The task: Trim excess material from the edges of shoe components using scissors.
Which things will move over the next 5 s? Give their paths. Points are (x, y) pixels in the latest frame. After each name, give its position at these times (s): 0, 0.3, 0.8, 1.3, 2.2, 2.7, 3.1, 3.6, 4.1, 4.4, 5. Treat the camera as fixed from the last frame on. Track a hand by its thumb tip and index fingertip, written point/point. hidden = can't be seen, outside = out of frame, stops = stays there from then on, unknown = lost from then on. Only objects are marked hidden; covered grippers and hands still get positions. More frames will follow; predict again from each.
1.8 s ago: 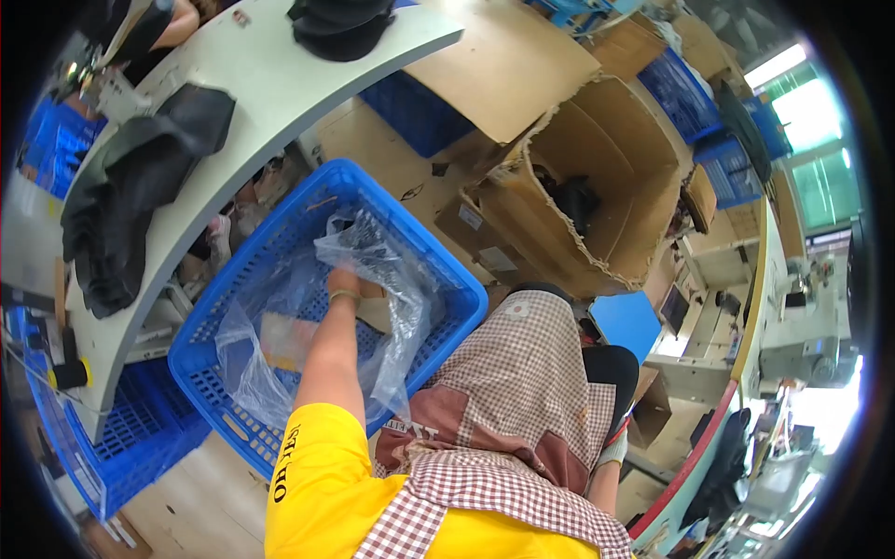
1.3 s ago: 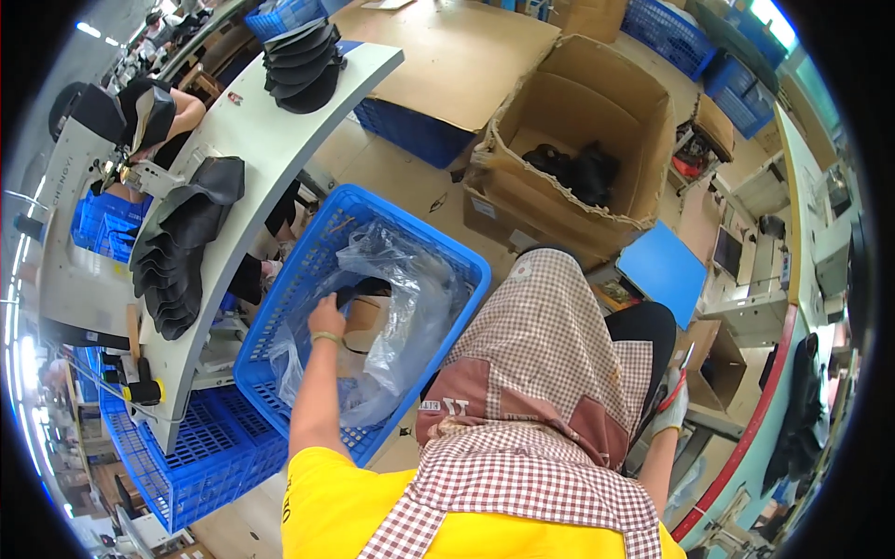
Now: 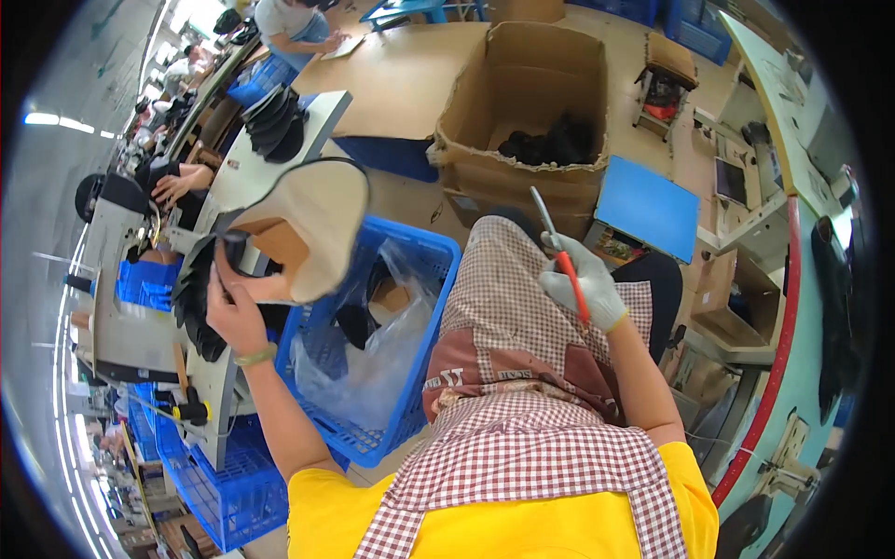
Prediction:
red-handled scissors: (562, 257) (601, 228) (676, 232) (673, 258) (634, 344) (616, 359) (610, 354) (602, 349) (616, 362) (617, 363) (617, 349)
black shoe upper with beige lining: (301, 231) (498, 259) (592, 257) (617, 310) (574, 273) (569, 278) (572, 279) (575, 282) (589, 282) (594, 283) (603, 293)
thin beige lining strip: hidden hidden hidden hidden hidden hidden hidden (569, 306) (598, 324) (601, 329) (600, 348)
left hand: (228, 284)/(214, 264) (405, 257)/(406, 226) (534, 223)/(558, 227) (577, 322)/(584, 303) (578, 306)/(575, 286) (569, 313)/(572, 307) (570, 317)/(573, 310) (561, 312)/(559, 307) (591, 328)/(593, 331) (596, 338)/(598, 342) (582, 378)/(582, 379)
right hand: (545, 276)/(551, 240) (575, 229)/(594, 199) (665, 227)/(684, 220) (667, 255)/(676, 255) (641, 351)/(633, 327) (635, 356)/(599, 347) (622, 354)/(598, 338) (620, 344)/(593, 337) (636, 356)/(609, 347) (634, 360)/(606, 351) (637, 343)/(613, 340)

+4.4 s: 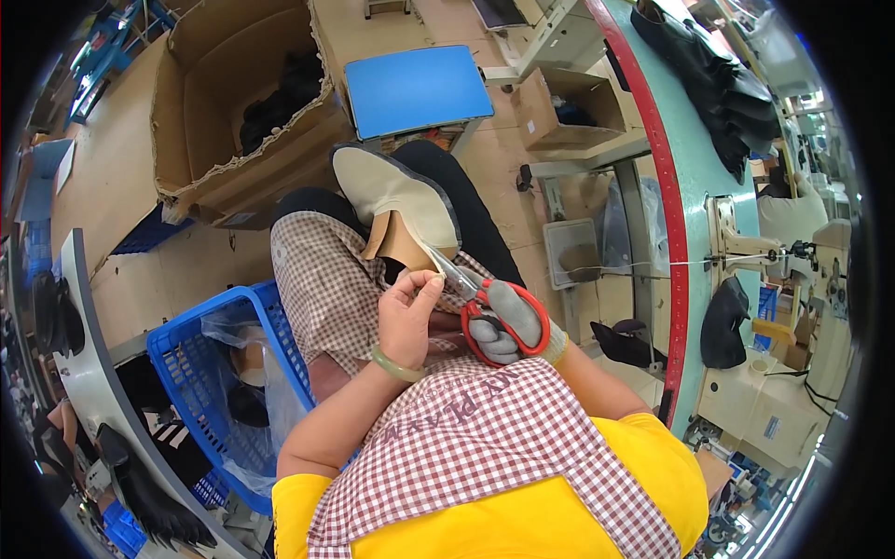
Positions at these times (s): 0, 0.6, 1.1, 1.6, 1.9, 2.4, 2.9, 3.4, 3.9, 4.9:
red-handled scissors: (478, 292) (468, 277) (482, 301) (476, 300) (477, 293) (480, 284) (467, 276) (447, 254) (468, 247) (468, 244)
black shoe upper with beige lining: (401, 210) (411, 215) (411, 235) (404, 224) (404, 224) (408, 227) (409, 224) (411, 224) (435, 220) (442, 216)
thin beige lining strip: (436, 266) (449, 286) (425, 312) (422, 281) (420, 262) (426, 263) (431, 264) (445, 279) (435, 265) (419, 239)
left hand: (437, 279)/(443, 280) (453, 330)/(454, 330) (412, 371)/(407, 368) (413, 273)/(403, 266) (422, 279)/(417, 280) (435, 284)/(435, 285) (442, 287)/(440, 289) (457, 310)/(451, 310) (418, 255)/(411, 230) (407, 200)/(410, 209)
right hand: (495, 282)/(458, 284) (486, 260)/(458, 267) (494, 296)/(471, 284) (486, 299)/(465, 282) (487, 293)/(470, 279) (485, 287)/(472, 271) (468, 276)/(464, 265) (449, 241)/(450, 258) (499, 243)/(468, 268) (475, 251)/(462, 224)

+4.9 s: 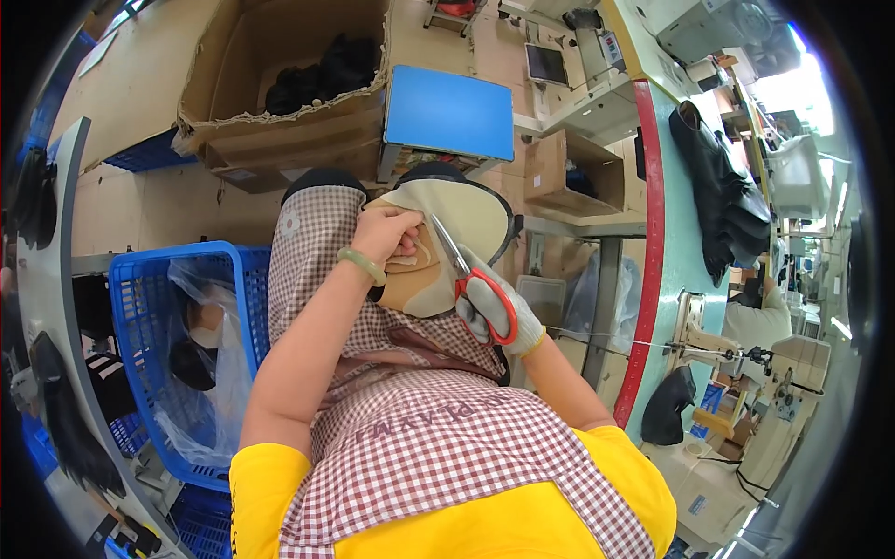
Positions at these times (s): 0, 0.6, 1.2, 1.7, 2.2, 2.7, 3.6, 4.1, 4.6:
red-handled scissors: (464, 274) (455, 285) (462, 280) (467, 267) (470, 261) (504, 189) (500, 214) (482, 284) (478, 259)
left hand: (418, 215)/(417, 225) (423, 215)/(425, 225) (432, 226)/(432, 233) (440, 231)/(440, 237) (430, 239)/(421, 230) (442, 260)/(436, 241) (413, 240)/(406, 236) (421, 222)/(424, 229) (422, 223)/(424, 229)
right hand: (472, 282)/(462, 254) (456, 295)/(456, 265) (459, 288)/(459, 260) (472, 274)/(464, 252) (479, 257)/(466, 265) (495, 202)/(512, 152) (478, 225)/(516, 193) (498, 291)/(472, 267) (485, 263)/(466, 247)

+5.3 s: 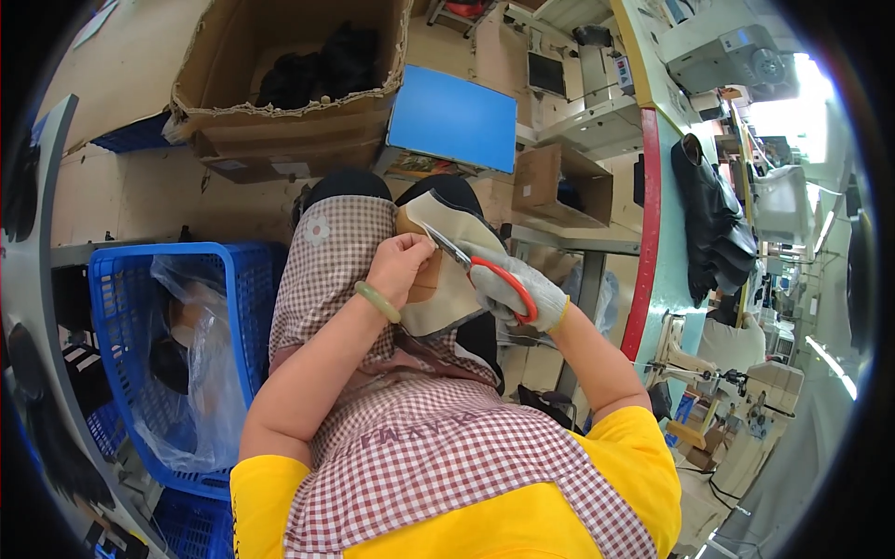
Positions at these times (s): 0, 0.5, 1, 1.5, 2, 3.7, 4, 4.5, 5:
red-handled scissors: (473, 264) (449, 252) (445, 254) (446, 247) (430, 225) (497, 300) (500, 300) (503, 170) (581, 248)
black shoe upper with beige lining: (441, 266) (438, 264) (425, 262) (418, 250) (408, 168) (461, 269) (442, 264) (527, 316) (456, 285)
thin beige lining strip: (428, 243) (427, 241) (410, 220) (388, 194) (360, 161) (330, 305) stops
left hand: (432, 243)/(433, 245) (431, 249)/(432, 255) (401, 207)/(387, 203) (399, 199)/(396, 210) (361, 182)/(366, 193) (326, 224)/(322, 192) (413, 304)/(425, 282) (518, 395)/(546, 359) (346, 249)/(357, 209)
right hand: (475, 273)/(461, 250) (448, 260)/(443, 246) (443, 264)/(441, 241) (455, 255)/(442, 234) (462, 234)/(409, 201) (517, 309)/(482, 290) (495, 330)/(485, 284) (490, 245)/(456, 227) (552, 258)/(578, 209)

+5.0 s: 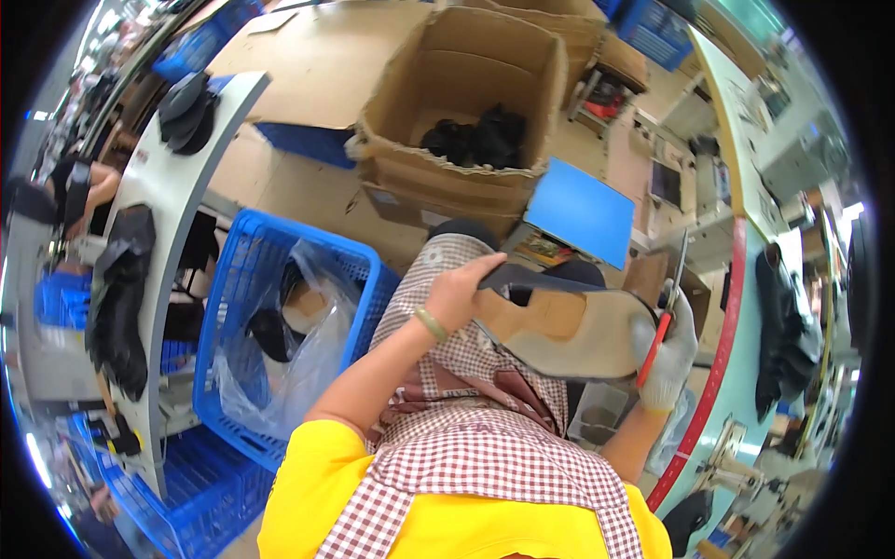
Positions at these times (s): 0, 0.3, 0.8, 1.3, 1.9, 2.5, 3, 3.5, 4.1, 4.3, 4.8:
red-handled scissors: (664, 319) (641, 293) (615, 275) (613, 260) (614, 249) (503, 233) (492, 240) (568, 255) (610, 252) (604, 242) (608, 292)
black shoe upper with beige lining: (566, 327) (537, 317) (326, 46) (329, 85) stops
black shoe upper with beige lining: (303, 303) (303, 303) (303, 303) (303, 303) (322, 312) (231, 310) (256, 233) (464, 255) (544, 297) (551, 295) (515, 275)
left hand: (484, 285)/(502, 256) (463, 280)/(487, 284) (333, 78)/(333, 73) (262, 193)/(260, 197) (306, 291)/(305, 288) (201, 324)/(193, 304) (167, 277)/(158, 259) (381, 238)/(379, 231) (475, 274)/(478, 273) (512, 354)/(516, 338) (507, 311)/(487, 320)
right hand: (642, 324)/(666, 287) (618, 300)/(636, 266) (602, 268)/(612, 254) (615, 248)/(611, 240) (612, 239)/(607, 232) (482, 244)/(484, 215) (472, 257)/(475, 213) (540, 248)/(558, 222) (602, 248)/(618, 239) (595, 244)/(610, 235) (598, 296)/(607, 269)

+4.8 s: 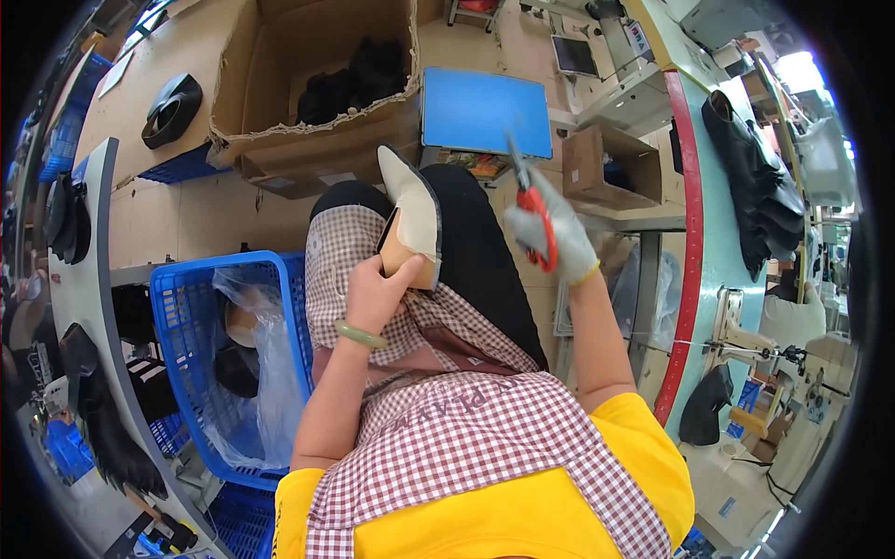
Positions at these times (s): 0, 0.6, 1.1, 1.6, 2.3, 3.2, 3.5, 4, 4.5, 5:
red-handled scissors: (529, 200) (501, 298) (488, 295) (473, 301) (499, 316) (495, 290) (496, 317) stops
black shoe upper with beige lining: (411, 221) (417, 216) (420, 212) (423, 214) (442, 223) (451, 226) (449, 248) (450, 241) (454, 252) (452, 253)
left hand: (420, 261)/(406, 276) (410, 270)/(410, 262) (413, 274)/(411, 269) (409, 272)/(406, 269) (449, 283)/(453, 282) (470, 332)/(466, 332) (440, 368)/(438, 363) (457, 267)/(450, 268) (457, 270)/(452, 270) (453, 276)/(446, 275)
right hand: (516, 210)/(520, 172) (523, 297)/(477, 282) (508, 288)/(464, 287) (487, 295)/(458, 285) (516, 305)/(484, 309) (513, 279)/(488, 277) (511, 316)/(490, 300) (505, 322)/(492, 299) (518, 319)/(491, 308) (511, 321)/(492, 299)

